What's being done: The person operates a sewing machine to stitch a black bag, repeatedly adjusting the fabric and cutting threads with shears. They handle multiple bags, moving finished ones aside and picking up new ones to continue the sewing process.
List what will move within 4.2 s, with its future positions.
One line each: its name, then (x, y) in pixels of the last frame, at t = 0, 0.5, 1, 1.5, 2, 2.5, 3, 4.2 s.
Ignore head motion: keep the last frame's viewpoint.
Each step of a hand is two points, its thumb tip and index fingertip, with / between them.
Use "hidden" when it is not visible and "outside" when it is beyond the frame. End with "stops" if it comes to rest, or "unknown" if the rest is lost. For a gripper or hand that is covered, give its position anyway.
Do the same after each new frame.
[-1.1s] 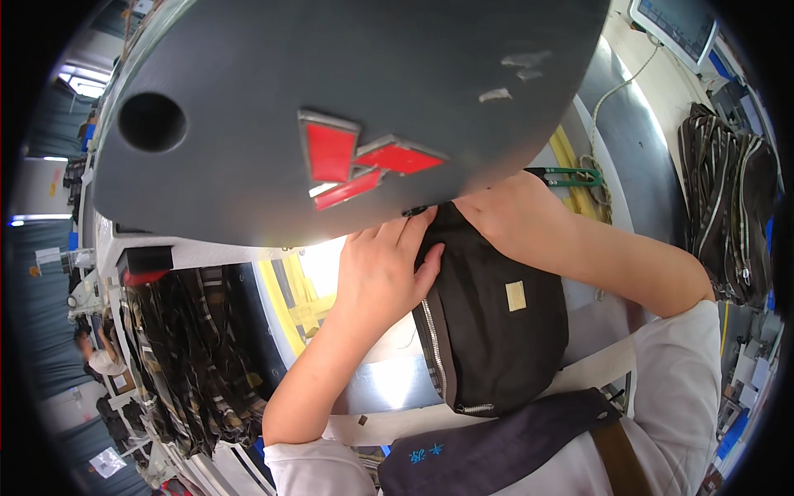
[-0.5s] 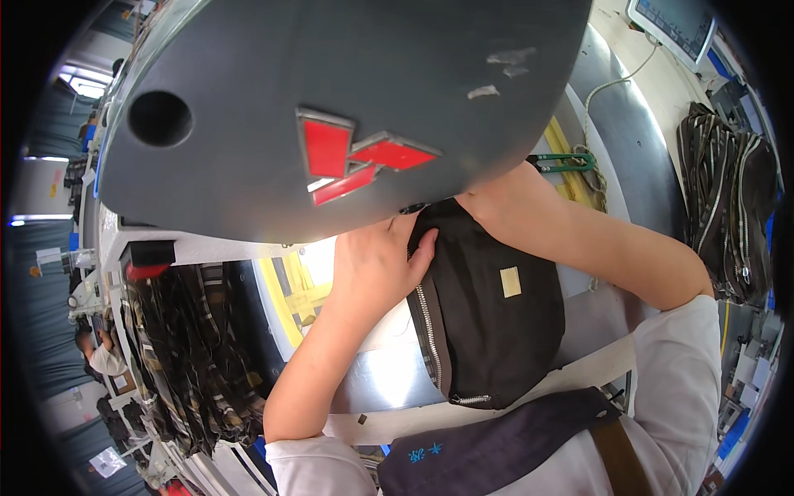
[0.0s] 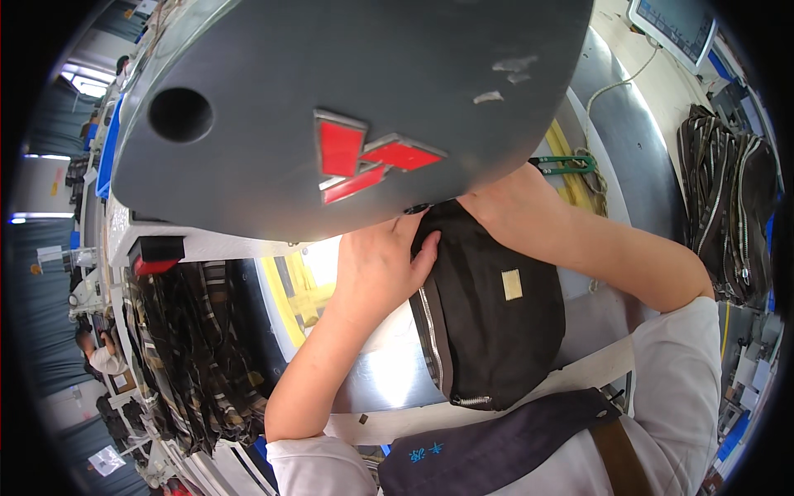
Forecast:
black zippered bag: (491, 304) (490, 312) (490, 310) (488, 305) (489, 302) (509, 308) (497, 361) (489, 364)
green thread shears: (562, 164) (562, 164) (562, 164) (562, 164) (562, 164) (562, 164) hidden (468, 244)
left hand: (426, 239)/(425, 202) (427, 251)/(431, 211) (427, 247)/(428, 206) (425, 238)/(424, 201) (426, 233)/(422, 200) (454, 236)/(450, 194) (452, 307)/(454, 287) (455, 311)/(456, 281)
right hand: (475, 206)/(469, 189) (477, 218)/(464, 196) (476, 215)/(466, 196) (474, 206)/(466, 190) (474, 202)/(467, 187) (493, 204)/(483, 193) (557, 232)/(551, 208) (484, 242)/(501, 224)

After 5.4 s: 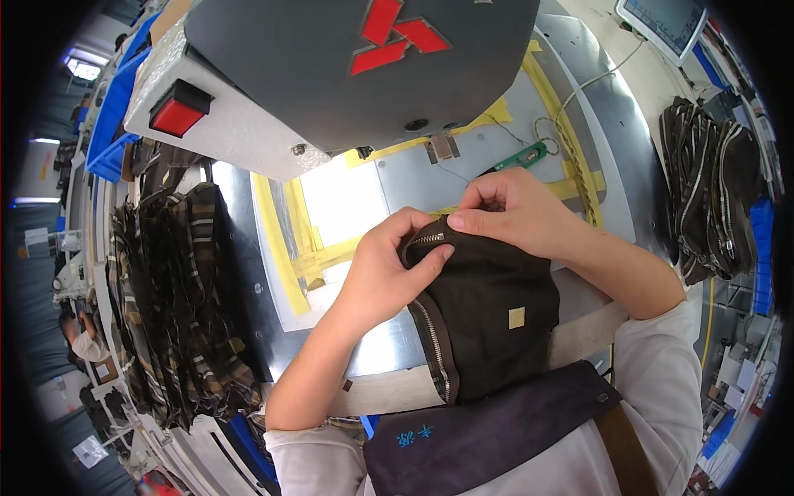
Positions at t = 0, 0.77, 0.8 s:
left hand: (446, 250)/(435, 239) (426, 264)/(430, 257) (425, 263)/(431, 254)
right hand: (451, 224)/(463, 230) (475, 281)/(471, 279) (475, 281)/(471, 279)

